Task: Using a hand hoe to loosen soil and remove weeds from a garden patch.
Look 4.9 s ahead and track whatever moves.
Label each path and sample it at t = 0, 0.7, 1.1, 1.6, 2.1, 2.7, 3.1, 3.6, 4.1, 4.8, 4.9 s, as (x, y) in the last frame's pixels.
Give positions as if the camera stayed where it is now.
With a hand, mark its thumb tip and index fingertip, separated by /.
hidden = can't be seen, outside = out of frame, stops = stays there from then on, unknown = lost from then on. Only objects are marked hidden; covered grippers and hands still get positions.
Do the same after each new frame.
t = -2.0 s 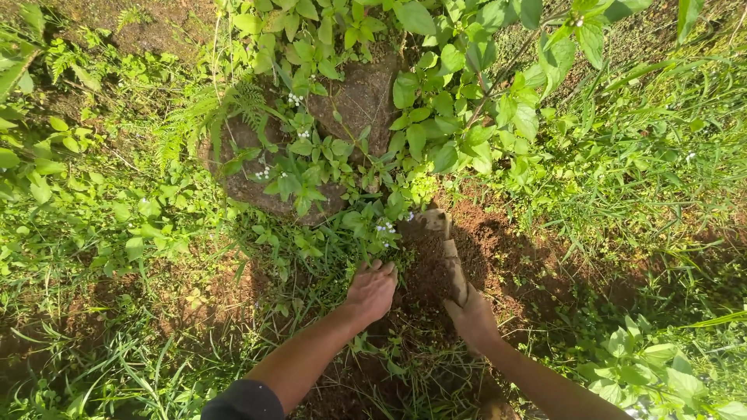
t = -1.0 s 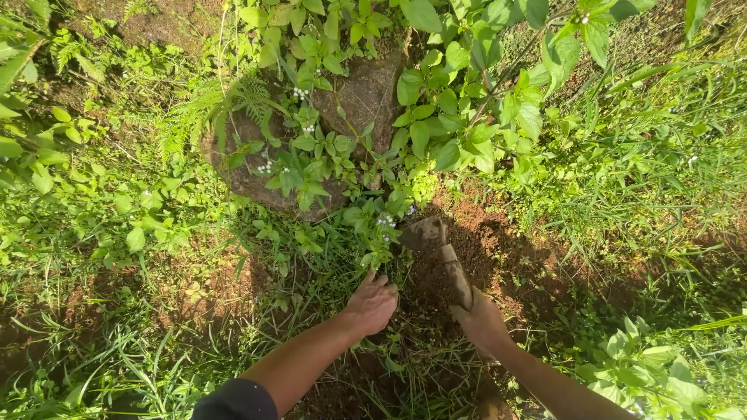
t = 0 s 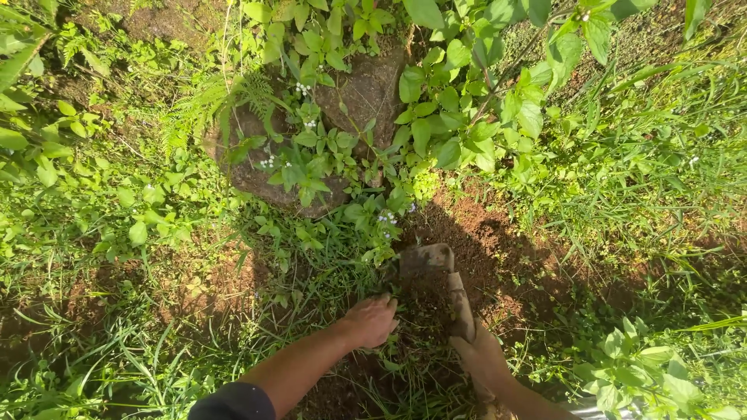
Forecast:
hand hoe with wooden handle: (459, 294) (461, 264) (458, 270) (455, 296) (442, 270) (439, 268) (449, 264) (445, 264) (446, 266) (454, 337) (451, 350)
left hand: (398, 322)/(396, 300) (395, 292)/(385, 286) (397, 295)/(386, 280) (397, 292)/(384, 287) (392, 285)/(389, 280) (394, 289)/(390, 281) (398, 297)/(392, 284) (398, 301)/(390, 286) (399, 306)/(391, 289) (407, 366)/(406, 338) (408, 386)/(402, 361)
right hand: (453, 340)/(461, 344) (461, 303)/(469, 292) (456, 314)/(462, 312) (452, 341)/(458, 341) (442, 313)/(450, 305) (440, 311)/(447, 305) (441, 309)/(447, 308) (444, 308)/(451, 304) (444, 312)/(450, 312) (460, 390)/(466, 383) (461, 405)/(461, 392)

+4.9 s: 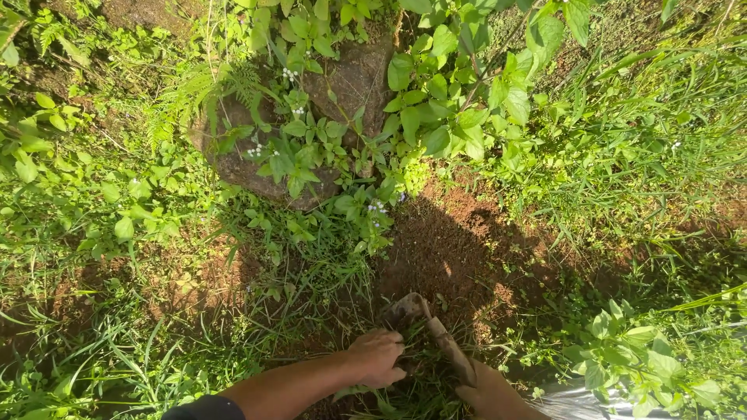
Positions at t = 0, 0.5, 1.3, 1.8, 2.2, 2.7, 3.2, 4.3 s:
hand hoe with wooden handle: (445, 338) (465, 292) (464, 331) (465, 289) (468, 284) (461, 291) (459, 318) (459, 266)
left hand: (403, 374)/(396, 351) (408, 332)/(405, 317) (418, 353)/(420, 316) (413, 334)/(411, 315) (404, 320)/(408, 293) (405, 322)/(411, 296) (400, 340)/(415, 313) (396, 300)/(398, 277)
right hand: (455, 391)/(455, 379) (462, 342)/(471, 340) (462, 379)/(470, 379) (464, 335)/(470, 334) (462, 331)/(468, 333) (461, 338)/(468, 339) (463, 366)/(471, 363) (458, 308)/(465, 308)

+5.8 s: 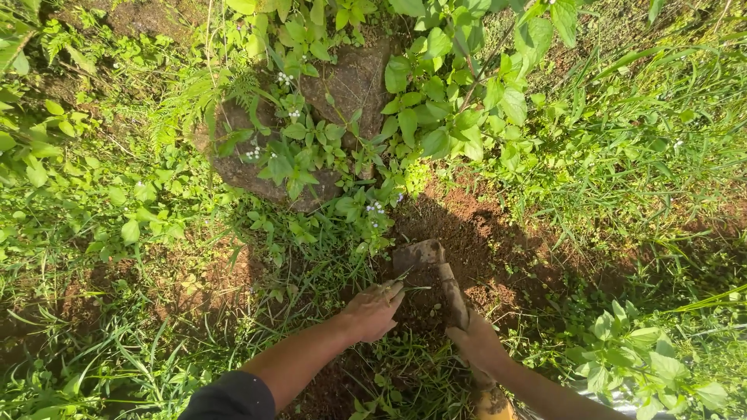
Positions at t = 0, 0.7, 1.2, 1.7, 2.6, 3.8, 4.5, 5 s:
hand hoe with wooden handle: (451, 285) (430, 274) (429, 272) (422, 278) (432, 291) (411, 298) (411, 293) (405, 302)
left hand: (393, 322)/(403, 291) (351, 301)/(378, 282) (335, 298)/(360, 276) (332, 299)/(366, 277) (375, 345)/(384, 311) (361, 342)/(359, 322) (363, 368)/(366, 336) (365, 360)/(370, 322)
right hand: (448, 330)/(454, 329) (431, 313)/(438, 308) (430, 314)/(436, 312) (424, 320)/(430, 318) (433, 339)/(438, 336) (421, 341)/(428, 336) (422, 336)/(431, 332) (421, 346)/(427, 339)

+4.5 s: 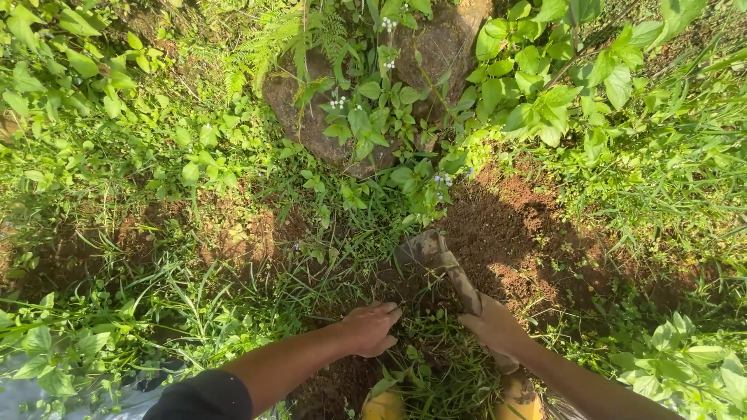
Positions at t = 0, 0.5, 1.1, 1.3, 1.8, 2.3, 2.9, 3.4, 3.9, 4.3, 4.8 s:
hand hoe with wooden handle: (456, 273) (448, 281) (468, 331) (491, 305) (510, 287) (510, 280) (512, 250) (515, 256) stops
leafy weed with pale flowers: (428, 187) (428, 187) (428, 187) (428, 187) (428, 187) (370, 200) (369, 196) (374, 213) (373, 215) (375, 218) hidden
left hand: (396, 339)/(401, 309) (398, 331)/(407, 296) (406, 352)/(423, 322) (410, 349)/(420, 319) (426, 252)/(459, 238) (396, 237)/(414, 204) (421, 207)/(430, 188) (420, 221)/(415, 212) (427, 226)/(414, 235) (428, 221)/(419, 211) (443, 231)/(433, 225)
right hand: (460, 318)/(468, 316) (456, 327)/(462, 322) (478, 381)/(483, 372) (487, 355)/(494, 352) (492, 332)/(503, 338) (497, 326)/(507, 338) (513, 286)/(521, 295) (476, 203)/(478, 206) (431, 188)/(432, 201) (439, 216)/(447, 224) (420, 204)/(435, 207)

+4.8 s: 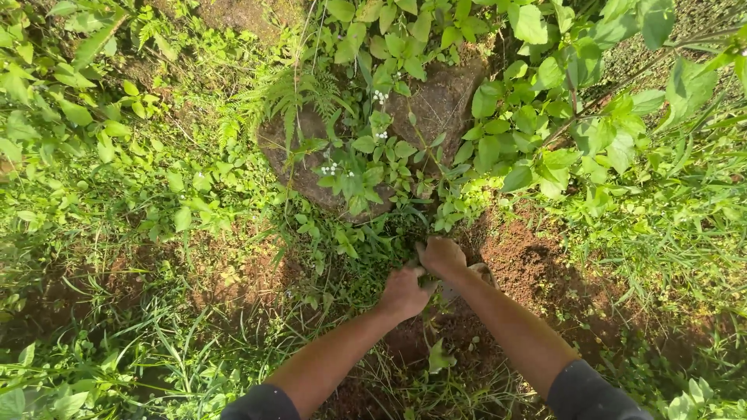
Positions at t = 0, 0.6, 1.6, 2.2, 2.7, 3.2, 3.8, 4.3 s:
small green leafy sprig: hidden (444, 215) (444, 215) (444, 215) (444, 215) (437, 223) (425, 310) (458, 349)
left hand: (437, 281)/(428, 271) (452, 339)/(451, 334) (428, 284)/(421, 261) (416, 291)/(410, 269) (413, 293)/(408, 270) (410, 295)/(406, 271) (405, 297)/(406, 270) (412, 287)/(411, 268)
right hand: (416, 244)/(431, 247) (435, 299)/(448, 305) (451, 249)/(466, 241) (442, 243)/(450, 250) (430, 263)/(450, 260) (440, 233)/(447, 224) (427, 318)/(439, 314) (485, 353)/(480, 335)

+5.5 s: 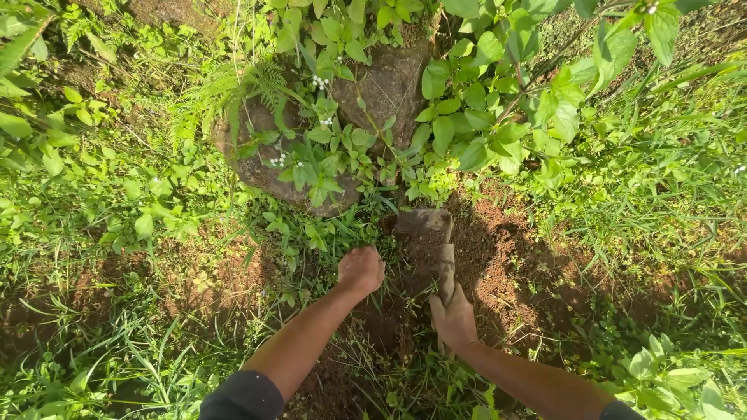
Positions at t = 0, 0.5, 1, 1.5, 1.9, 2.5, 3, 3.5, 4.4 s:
hand hoe with wooden handle: (447, 266) (442, 269) (436, 264) (443, 283) (432, 274) (437, 269) (448, 269) (464, 271) (434, 276)
left hand: (384, 263)/(374, 267) (381, 264)/(372, 270) (384, 268)/(374, 270) (373, 284)/(369, 281) (364, 291)/(374, 278) (368, 273)/(378, 237) (372, 264)/(377, 260) (372, 279)/(410, 253) (370, 313)/(373, 297)
right hand: (433, 297)/(437, 300) (431, 302)/(437, 302) (431, 301)/(436, 301) (442, 318)/(449, 318) (426, 307)/(431, 307) (427, 303)/(441, 294) (437, 303)/(440, 307) (450, 305)/(459, 296) (428, 308)/(435, 312)

